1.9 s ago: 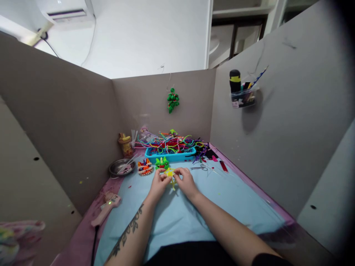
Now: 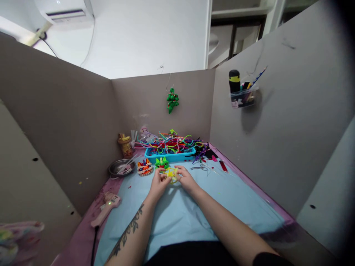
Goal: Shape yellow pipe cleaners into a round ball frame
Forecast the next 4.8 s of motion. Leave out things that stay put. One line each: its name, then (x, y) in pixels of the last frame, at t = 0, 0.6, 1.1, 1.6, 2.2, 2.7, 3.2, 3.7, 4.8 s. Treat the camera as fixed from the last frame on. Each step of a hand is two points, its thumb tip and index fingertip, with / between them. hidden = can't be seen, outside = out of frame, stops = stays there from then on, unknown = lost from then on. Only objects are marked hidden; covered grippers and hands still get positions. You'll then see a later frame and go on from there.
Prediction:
left hand: (172, 177)/(166, 172) (174, 180)/(168, 173) (173, 178)/(167, 172) (173, 179)/(168, 173) (175, 182)/(171, 174) (172, 177)/(168, 171) (173, 177)/(167, 171) (172, 176)/(171, 180) (172, 175)/(170, 176)
right hand: (175, 176)/(173, 177) (176, 173)/(176, 173) (173, 175)/(176, 177) (175, 173)/(177, 175) (175, 173)/(176, 177) (178, 168)/(177, 172) (174, 173)/(173, 174) stops

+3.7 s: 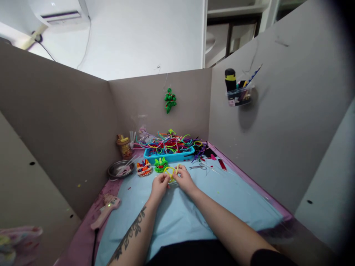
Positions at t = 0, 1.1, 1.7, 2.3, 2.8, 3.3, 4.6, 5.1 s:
left hand: (171, 176)/(170, 180) (171, 175)/(169, 176) (164, 171)/(163, 173) (167, 173)/(168, 174) (171, 177)/(167, 168) (172, 178)/(168, 169) (171, 178)/(165, 172) (171, 178)/(166, 172)

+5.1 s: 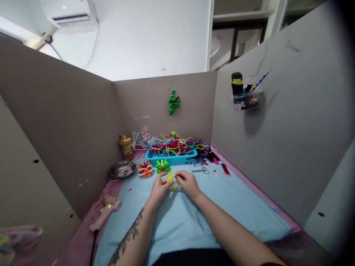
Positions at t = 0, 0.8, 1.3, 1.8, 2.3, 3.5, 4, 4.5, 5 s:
right hand: (177, 176)/(174, 177) (171, 187)/(171, 177) (172, 183)/(174, 186) (177, 176)/(175, 176) (176, 178)/(175, 180) (177, 182)/(172, 178) (177, 179)/(177, 181) (178, 176)/(177, 173) (175, 179)/(176, 182)

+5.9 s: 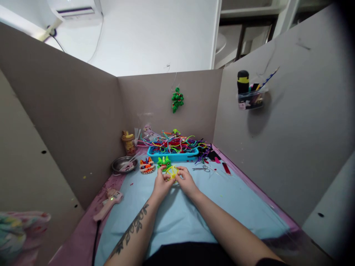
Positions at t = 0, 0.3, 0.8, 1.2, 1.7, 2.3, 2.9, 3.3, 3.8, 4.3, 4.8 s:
left hand: (175, 178)/(167, 168) (174, 178)/(166, 168) (174, 181)/(170, 170) (170, 175)/(164, 165) (175, 176)/(167, 166) (174, 175)/(166, 168) (173, 175)/(165, 168) (173, 175)/(166, 167) (173, 175)/(165, 168) (174, 176)/(167, 168) (169, 171)/(162, 167)
right hand: (176, 176)/(177, 179) (177, 174)/(177, 176) (178, 175)/(177, 175) (180, 170)/(179, 173) (176, 174)/(177, 175) (181, 171)/(180, 170) (179, 175)/(175, 171) (177, 180)/(174, 177) (177, 177)/(174, 173) (178, 179)/(176, 178) (177, 176)/(177, 176)

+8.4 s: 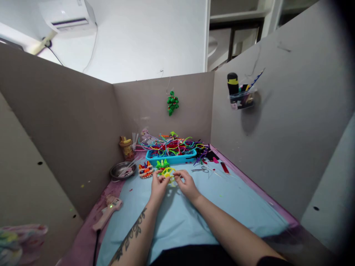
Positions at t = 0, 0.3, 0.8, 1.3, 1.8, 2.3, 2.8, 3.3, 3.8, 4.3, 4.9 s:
yellow pipe cleaner ball frame: (169, 176) (171, 175) (172, 176) (172, 179) (173, 179) (168, 176) (176, 183) (174, 180) (173, 175) (172, 176) (172, 178)
left hand: (170, 177)/(163, 172) (172, 178)/(165, 171) (173, 180)/(167, 174) (174, 181)/(167, 175) (173, 181)/(168, 176) (170, 178)/(163, 173) (177, 184)/(172, 172) (172, 181)/(169, 171) (174, 179)/(169, 170) (173, 178)/(169, 173) (172, 178)/(168, 173)

